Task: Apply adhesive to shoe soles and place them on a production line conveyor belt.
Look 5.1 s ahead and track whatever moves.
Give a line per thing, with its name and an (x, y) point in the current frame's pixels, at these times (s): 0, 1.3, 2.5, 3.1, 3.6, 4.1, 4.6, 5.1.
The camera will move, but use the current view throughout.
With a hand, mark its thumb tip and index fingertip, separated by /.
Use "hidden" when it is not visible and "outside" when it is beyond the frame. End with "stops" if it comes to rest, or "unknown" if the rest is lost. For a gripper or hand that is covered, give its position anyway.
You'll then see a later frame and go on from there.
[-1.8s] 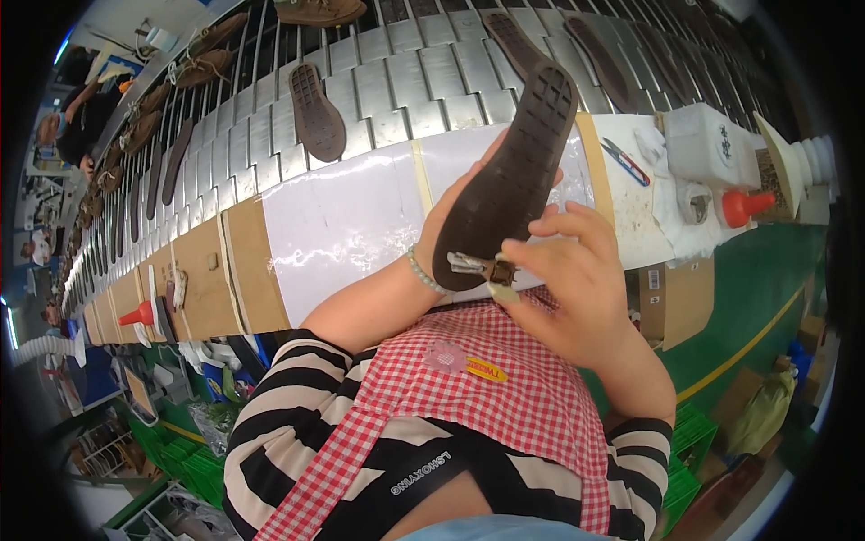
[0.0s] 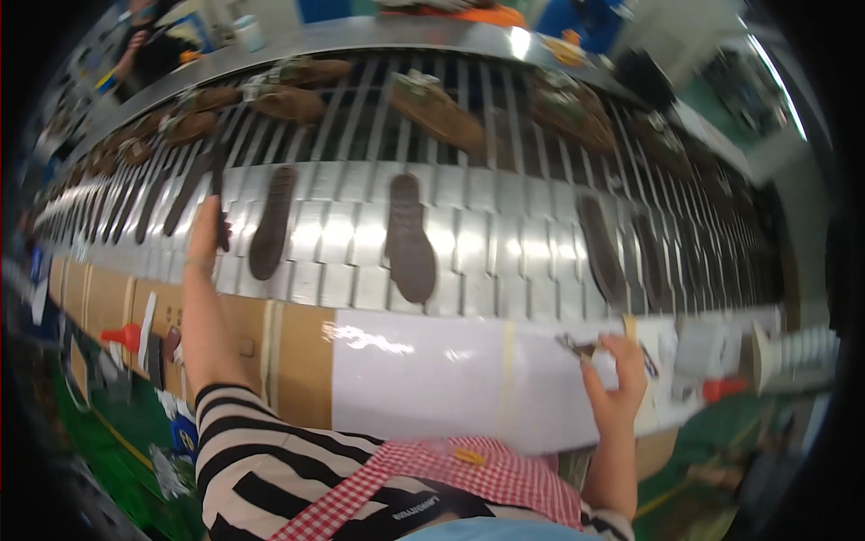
metal clip adhesive applicator: (580, 348) (687, 392) (519, 440) (527, 454) (525, 452) (546, 444) (532, 452) (559, 432)
brown rubber shoe sole: (219, 192) (589, 414) (574, 416) (565, 422) (573, 423) (577, 424) (578, 426) (586, 425)
left hand: (210, 203)/(216, 195) (512, 352)/(546, 355) (527, 368)/(557, 371) (534, 378)/(569, 385) (532, 357)/(574, 357) (535, 365)/(575, 364) (536, 364)/(576, 363) (536, 373)/(574, 374)
right hand: (588, 368)/(604, 338) (683, 397)/(696, 385) (540, 451)/(539, 437) (548, 473)/(541, 464) (535, 468)/(558, 439) (547, 462)/(574, 441) (542, 464)/(564, 444) (568, 444)/(593, 425)

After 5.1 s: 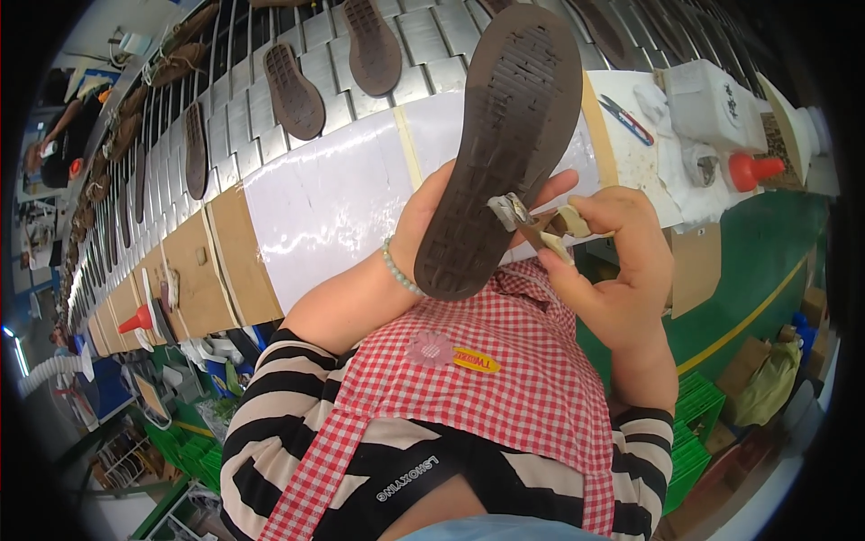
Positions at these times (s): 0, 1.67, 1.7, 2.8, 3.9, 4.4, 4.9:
metal clip adhesive applicator: (530, 223) (717, 173) (711, 169) (464, 241) (507, 242) (511, 227) (549, 199)
brown rubber shoe sole: (497, 154) (452, 165) (458, 161) (494, 162) (474, 139) (479, 136) (494, 140)
left hand: (471, 146)/(533, 137) (407, 133)/(475, 127) (415, 131)/(482, 124) (466, 138)/(523, 124) (447, 112)/(501, 96) (435, 112)/(509, 98) (455, 133)/(518, 111)
right hand: (557, 246)/(582, 202) (724, 197)/(738, 173) (712, 195)/(729, 166) (500, 271)/(484, 242) (523, 279)/(544, 225) (532, 253)/(555, 207) (564, 223)/(598, 180)

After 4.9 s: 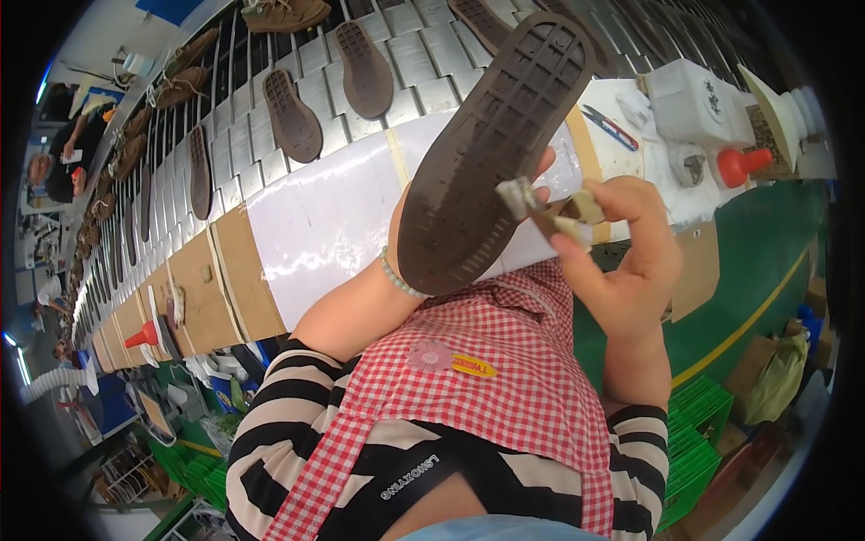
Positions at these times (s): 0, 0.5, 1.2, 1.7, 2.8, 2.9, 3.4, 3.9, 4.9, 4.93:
metal clip adhesive applicator: (543, 211) (578, 173) (477, 151) (405, 151) (505, 111) (516, 119) (718, 179) (699, 174) (504, 200) (498, 207)
brown rubber shoe sole: (489, 157) (506, 176) (267, 172) (172, 191) stops
brown rubber shoe sole: (145, 200) (145, 200) (145, 200) (145, 200) (124, 184) (132, 197) (285, 147) (402, 145) (487, 205) (488, 204)
left hand: (452, 151)/(512, 128) (525, 190)/(540, 154) (224, 179)/(268, 129) (153, 216)/(156, 214) (115, 212)/(129, 179) (112, 215)/(125, 169) (239, 142)/(290, 95) (361, 123)/(418, 100) (463, 181)/(522, 193) (465, 182)/(524, 194)
right hand: (560, 234)/(589, 190) (577, 212)/(605, 167) (511, 173)/(502, 113) (425, 158)/(410, 120) (517, 125)/(518, 76) (538, 136)/(539, 91) (725, 197)/(744, 178) (704, 180)/(718, 166) (550, 227)/(536, 183) (544, 237)/(528, 193)

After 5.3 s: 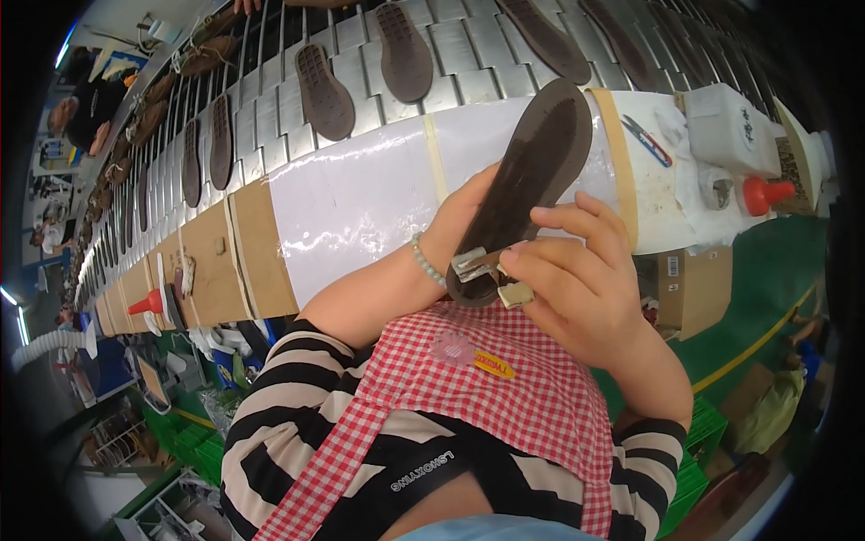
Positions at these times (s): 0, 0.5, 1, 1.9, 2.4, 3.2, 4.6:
metal clip adhesive applicator: (489, 270) (506, 281) (512, 283) (563, 231) (634, 190) (727, 200) (486, 270)
brown rubber shoe sole: (522, 192) (525, 203) (510, 175) (535, 189) (536, 200) (476, 163) (528, 174)
left hand: (504, 159)/(543, 160) (519, 165)/(568, 180) (494, 133)/(557, 132) (506, 152)/(572, 158) (504, 170)/(565, 180) (407, 125)/(476, 142) (509, 150)/(545, 130)
right hand: (529, 291)/(513, 258) (544, 317)/(524, 301) (537, 308)/(556, 258) (586, 260)/(605, 216) (645, 216)/(670, 182) (727, 208)/(741, 197) (518, 294)/(501, 269)

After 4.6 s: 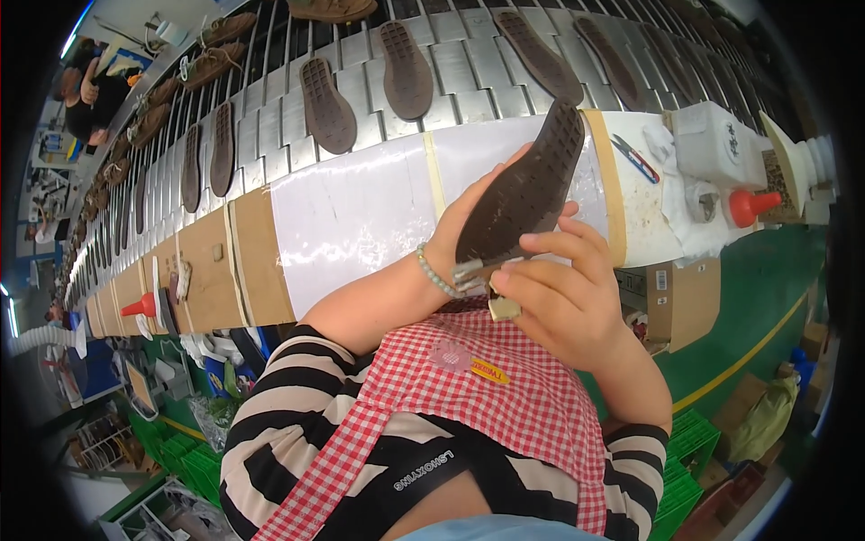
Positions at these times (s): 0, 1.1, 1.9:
metal clip adhesive applicator: (487, 280) (534, 261) (600, 201)
brown rubber shoe sole: (527, 189) (518, 170) (522, 180)
left hand: (508, 167)/(542, 148) (499, 154)/(540, 141) (492, 177)/(529, 155)
right hand: (516, 303)/(501, 278) (549, 289)/(565, 241) (626, 224)/(650, 178)

